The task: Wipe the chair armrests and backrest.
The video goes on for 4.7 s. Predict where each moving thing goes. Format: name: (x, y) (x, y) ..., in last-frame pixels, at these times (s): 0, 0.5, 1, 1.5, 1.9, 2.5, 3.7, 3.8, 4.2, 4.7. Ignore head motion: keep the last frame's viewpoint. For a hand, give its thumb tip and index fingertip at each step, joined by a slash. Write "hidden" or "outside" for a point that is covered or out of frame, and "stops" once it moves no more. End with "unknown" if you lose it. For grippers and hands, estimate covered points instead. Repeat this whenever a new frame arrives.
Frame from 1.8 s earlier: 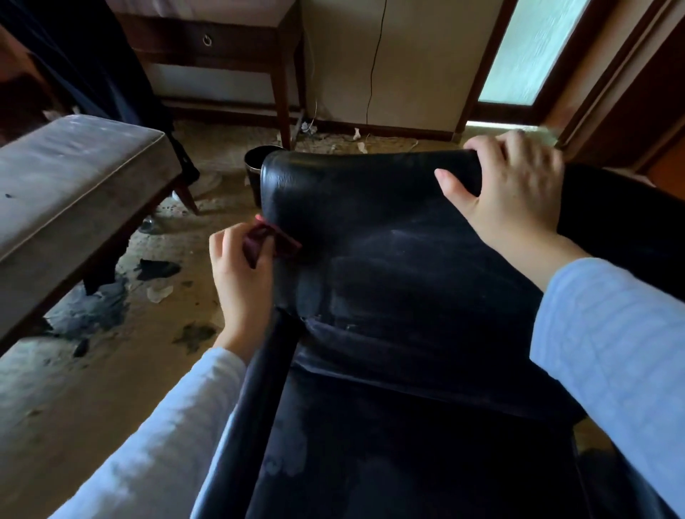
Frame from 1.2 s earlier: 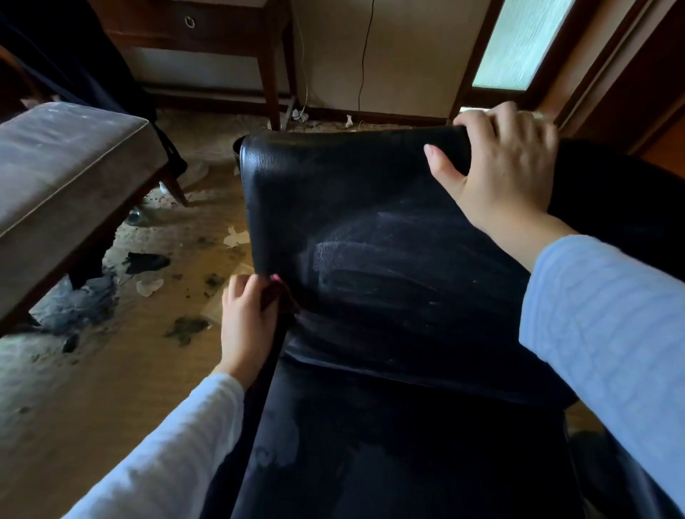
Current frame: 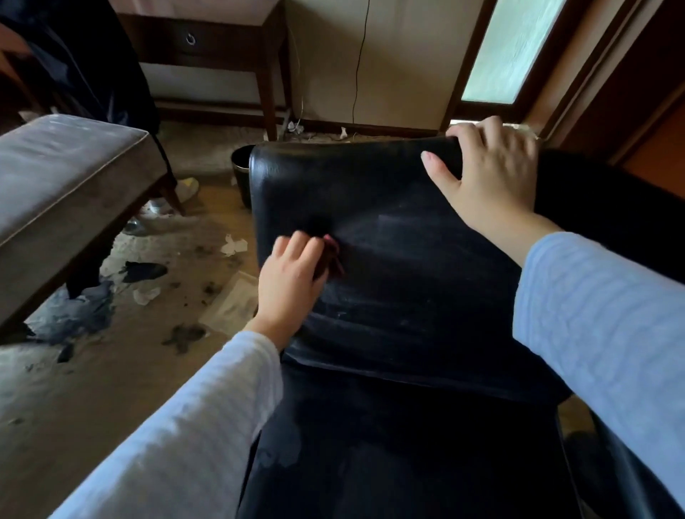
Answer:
maroon cleaning cloth: (326, 258) (311, 198) (319, 337) (343, 220) (335, 305) (361, 333) (485, 281) (485, 293) (533, 293) (485, 322)
left hand: (319, 277)/(315, 258) (309, 196)/(301, 186) (309, 354)/(313, 331) (332, 232)/(336, 219) (326, 321)/(330, 297) (359, 340)/(356, 334) (406, 258)/(412, 278) (413, 258)/(430, 276) (555, 353)/(509, 278) (502, 302)/(498, 292)
right hand: (430, 151)/(459, 131) (429, 147)/(460, 132) (430, 147)/(460, 130) (431, 147)/(461, 134) (431, 146)/(460, 130) (433, 147)/(459, 135) (569, 260)/(568, 258) (570, 258)/(559, 258) (558, 255)/(529, 252) (484, 322)/(470, 277)

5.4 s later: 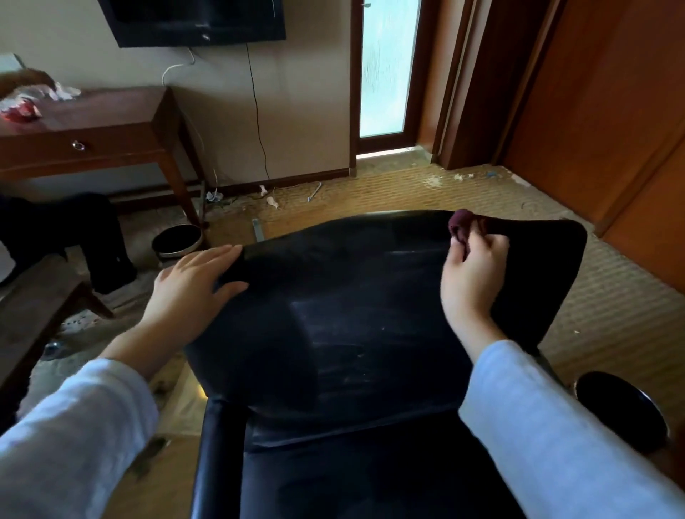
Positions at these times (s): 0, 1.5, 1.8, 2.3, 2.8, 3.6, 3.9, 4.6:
maroon cleaning cloth: (461, 226) (483, 263) (398, 281) (388, 284) (327, 298) (358, 295) (304, 403) (308, 383)
left hand: (245, 280)/(238, 239) (254, 278)/(237, 239) (265, 278)/(237, 238) stops
right hand: (456, 243)/(466, 226) (473, 272)/(490, 252) (389, 290)/(394, 284) (391, 275)/(404, 255) (326, 306)/(323, 301) (356, 313)/(353, 304) (306, 403)/(304, 388) (314, 373)/(315, 383)

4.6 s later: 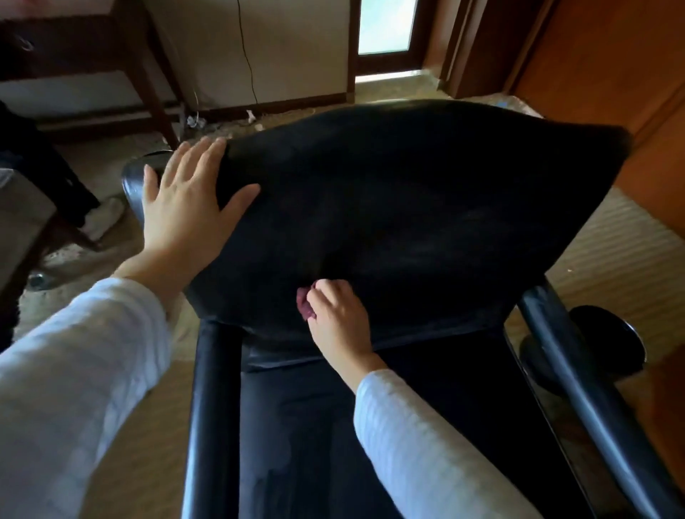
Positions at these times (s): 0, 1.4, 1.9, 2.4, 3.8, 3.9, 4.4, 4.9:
maroon cleaning cloth: (306, 302) (463, 169) (574, 250) (492, 197) (544, 248) (491, 212) (476, 226) (592, 269)
left hand: (253, 182)/(217, 134) (463, 121)/(418, 99) (462, 119)/(419, 97) (461, 120)/(419, 94) (449, 147)/(427, 92) (447, 145)/(427, 90) (444, 142)/(421, 87) (447, 144)/(421, 88)
right hand: (313, 292)/(314, 303) (472, 172)/(468, 162) (565, 251)/(584, 242) (501, 185)/(506, 161) (556, 244)/(579, 216) (488, 221)/(511, 180) (474, 235)/(473, 233) (602, 251)/(604, 256)

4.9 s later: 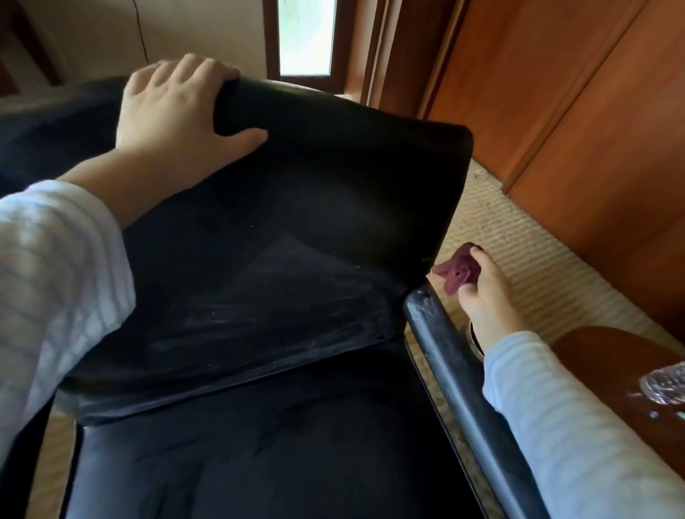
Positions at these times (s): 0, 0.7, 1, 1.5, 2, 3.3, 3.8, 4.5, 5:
maroon cleaning cloth: (459, 269) (312, 298) (397, 267) (366, 286) (292, 186) (294, 320) (302, 299) (385, 251) (328, 326)
left hand: (264, 126)/(230, 62) (266, 126)/(232, 63) (265, 125)/(235, 64) (258, 123)/(235, 63) (257, 120)/(237, 59) (246, 200)/(232, 121) (207, 332)/(217, 279) (210, 343)/(217, 287) (203, 343)/(216, 288)
right hand: (465, 250)/(468, 255) (308, 289)/(320, 282) (400, 252)/(410, 252) (367, 295)/(363, 291) (301, 201)/(291, 188) (311, 321)/(297, 324) (315, 301)/(304, 300) (389, 265)/(383, 255) (338, 337)/(326, 327)

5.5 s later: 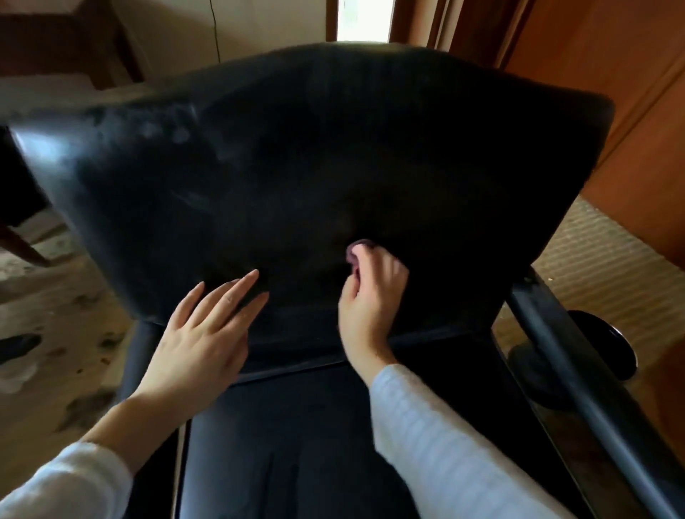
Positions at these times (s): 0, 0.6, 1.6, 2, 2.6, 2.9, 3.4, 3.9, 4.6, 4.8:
maroon cleaning cloth: (359, 254) (429, 200) (363, 281) (244, 365) (282, 310) (308, 348) (368, 435) outside outside outside
left hand: (241, 334)/(259, 295) (231, 345)/(245, 321) (220, 351)/(239, 332) (228, 353)/(239, 337) (212, 352)/(230, 314) (218, 366)/(232, 335) (344, 442)/(324, 386) outside outside outside
right hand: (360, 275)/(351, 252) (426, 214)/(429, 191) (361, 297)/(353, 280) (245, 373)/(238, 367) (295, 306)/(291, 315) (419, 362)/(405, 357) (379, 440)/(367, 426) outside outside outside

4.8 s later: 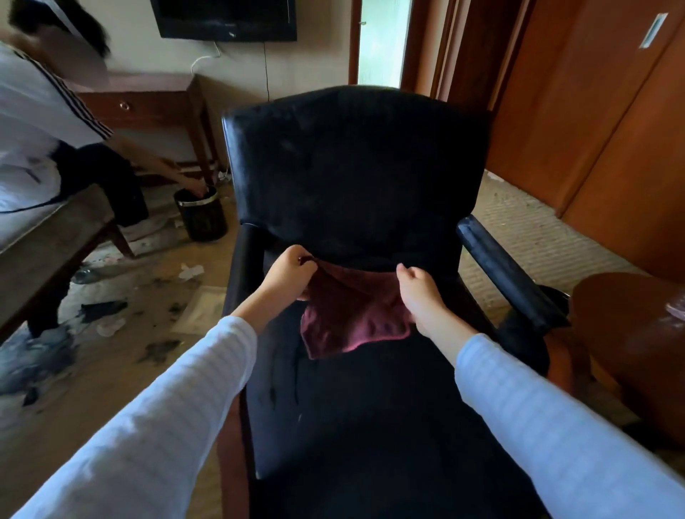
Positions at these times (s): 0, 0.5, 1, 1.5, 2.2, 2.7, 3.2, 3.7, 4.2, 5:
maroon cleaning cloth: (353, 309) (361, 296) (322, 365) (324, 417) (293, 496) (384, 384) (351, 345) (381, 234) (294, 253) (272, 225)
left hand: (311, 264)/(316, 263) (351, 288)/(343, 273) (241, 333)/(224, 306) (241, 335)/(224, 313) (245, 337)/(233, 311) (376, 371)/(371, 381) (339, 318)/(350, 321) (273, 266)/(260, 239) (272, 260)/(255, 234) (271, 251)/(252, 229)
right hand: (398, 262)/(393, 282) (368, 280)/(358, 269) (332, 371)/(321, 371) (326, 429)/(304, 407) (308, 487)/(284, 483) (395, 351)/(386, 333) (349, 345)/(357, 327) (379, 240)/(384, 237) (293, 263)/(290, 256) (281, 229)/(270, 224)

